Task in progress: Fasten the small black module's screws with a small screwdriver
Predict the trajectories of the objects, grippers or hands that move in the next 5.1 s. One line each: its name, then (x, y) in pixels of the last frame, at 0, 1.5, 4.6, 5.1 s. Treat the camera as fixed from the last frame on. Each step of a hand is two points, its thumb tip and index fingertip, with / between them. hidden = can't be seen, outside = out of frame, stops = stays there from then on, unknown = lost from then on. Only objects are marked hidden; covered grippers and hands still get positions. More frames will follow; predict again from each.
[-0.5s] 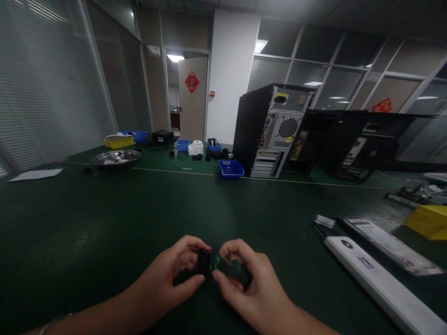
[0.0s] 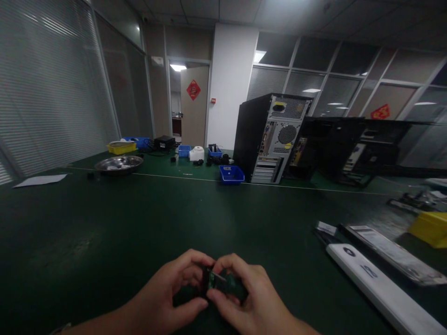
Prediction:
small black module with green circuit board: (208, 280) (191, 247) hidden (186, 261)
small green-handled screwdriver: (231, 284) (232, 287) hidden (221, 281)
left hand: (206, 308)/(217, 272) (192, 241)/(199, 236) unknown

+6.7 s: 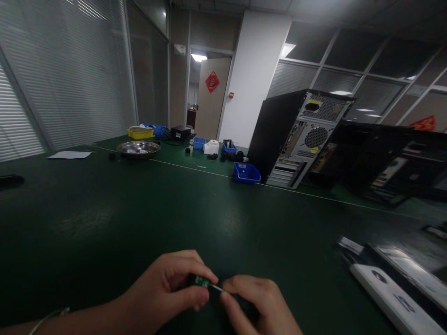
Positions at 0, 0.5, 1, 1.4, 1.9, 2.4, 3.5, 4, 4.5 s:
small black module with green circuit board: (199, 282) (201, 285) (200, 284) (200, 284) (201, 284) (197, 266) (203, 280) (202, 285) (203, 275)
small green-handled screwdriver: (234, 297) (235, 302) (234, 302) (235, 303) (235, 302) (239, 295) (238, 295) (237, 297) (241, 290)
left hand: (213, 298)/(222, 286) (209, 307)/(220, 293) (210, 300)/(221, 290) (210, 299)/(222, 288) (212, 300)/(223, 288) (207, 279)/(202, 263) (205, 289)/(223, 279) (210, 293)/(224, 281) (206, 281)/(211, 275)
right hand: (222, 293)/(217, 311) (221, 299)/(220, 320) (221, 300)/(217, 317) (222, 303)/(219, 321) (221, 300)/(217, 318) (226, 296)/(217, 299) (226, 292)/(219, 304) (224, 292)/(217, 309) (228, 285)/(223, 299)

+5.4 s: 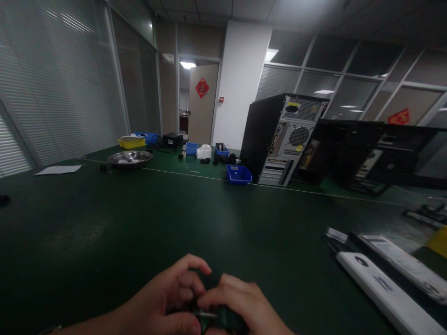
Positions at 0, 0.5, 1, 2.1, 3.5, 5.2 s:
small black module with green circuit board: (196, 309) (200, 302) (202, 291) (196, 284) (189, 265) (190, 277)
small green-handled screwdriver: (225, 318) (229, 318) (237, 301) (223, 316) (230, 293) (219, 292)
left hand: outside/(211, 277) (205, 315)/(209, 301) (202, 285)/(212, 275) (206, 297)/(213, 270) (192, 254)/(203, 255) (200, 284)/(207, 274)
right hand: outside/(196, 311) outside/(201, 303) (212, 312)/(208, 287) (201, 321)/(193, 290) (215, 304)/(205, 286) (213, 296)/(196, 281)

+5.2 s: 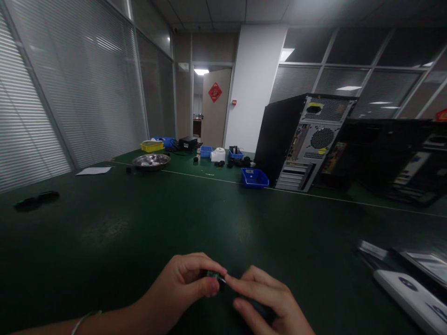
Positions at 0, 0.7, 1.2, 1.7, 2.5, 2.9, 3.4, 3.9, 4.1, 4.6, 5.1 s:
small black module with green circuit board: (213, 278) (214, 274) (216, 271) (211, 262) (216, 270) (218, 281) (216, 270) (212, 269) (212, 270) (216, 273) (215, 272)
small green-handled screwdriver: (242, 297) hidden hidden hidden (265, 276) (246, 294) (247, 284) (248, 294) (249, 296) (249, 297) (247, 291)
left hand: (224, 286)/(230, 277) (219, 276)/(225, 273) (218, 276)/(225, 268) (216, 276)/(213, 258) (213, 262)/(226, 251) (223, 266)/(229, 275) (220, 276)/(225, 266) (219, 272)/(222, 267) (219, 275)/(224, 268) (221, 274)/(223, 270) (220, 265)/(221, 262)

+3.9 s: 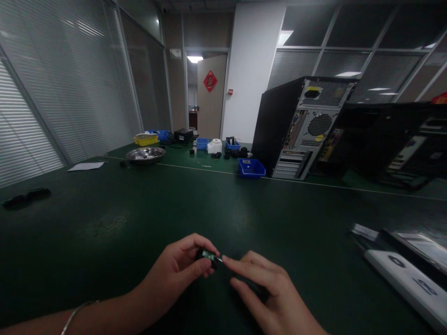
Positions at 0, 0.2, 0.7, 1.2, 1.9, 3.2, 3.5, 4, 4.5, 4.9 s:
left hand: (215, 260)/(218, 255) (215, 263)/(220, 256) (217, 262)/(219, 258) (215, 253)/(217, 250) (214, 255)/(219, 248) (208, 247)/(218, 254) (215, 258)/(220, 246) (214, 263)/(219, 255) (214, 267)/(222, 266) (213, 256)/(219, 253)
right hand: (234, 281)/(217, 259) (233, 282)/(217, 261) (231, 283)/(216, 261) (235, 281)/(221, 258) (232, 296)/(214, 271) (234, 289)/(219, 264) stops

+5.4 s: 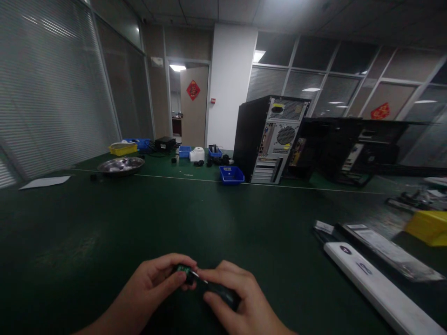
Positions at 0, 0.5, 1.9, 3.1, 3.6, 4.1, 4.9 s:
small black module with green circuit board: (186, 274) (187, 278) (187, 262) (183, 273) (180, 267) (185, 277) hidden
small green-handled screwdriver: (217, 289) (215, 292) (215, 287) (213, 289) (213, 288) (216, 280) (220, 280)
left hand: (191, 273)/(197, 269) (192, 276)/(198, 272) (182, 265)/(197, 259) (188, 279)/(196, 271) (188, 270)/(193, 264) (190, 278)/(186, 267) (196, 304)/(197, 284)
right hand: (207, 297)/(192, 274) (206, 299)/(190, 283) (210, 292)/(192, 270) (204, 295)/(189, 275) (205, 292)/(191, 271) (209, 289)/(200, 267) (214, 295)/(207, 285)

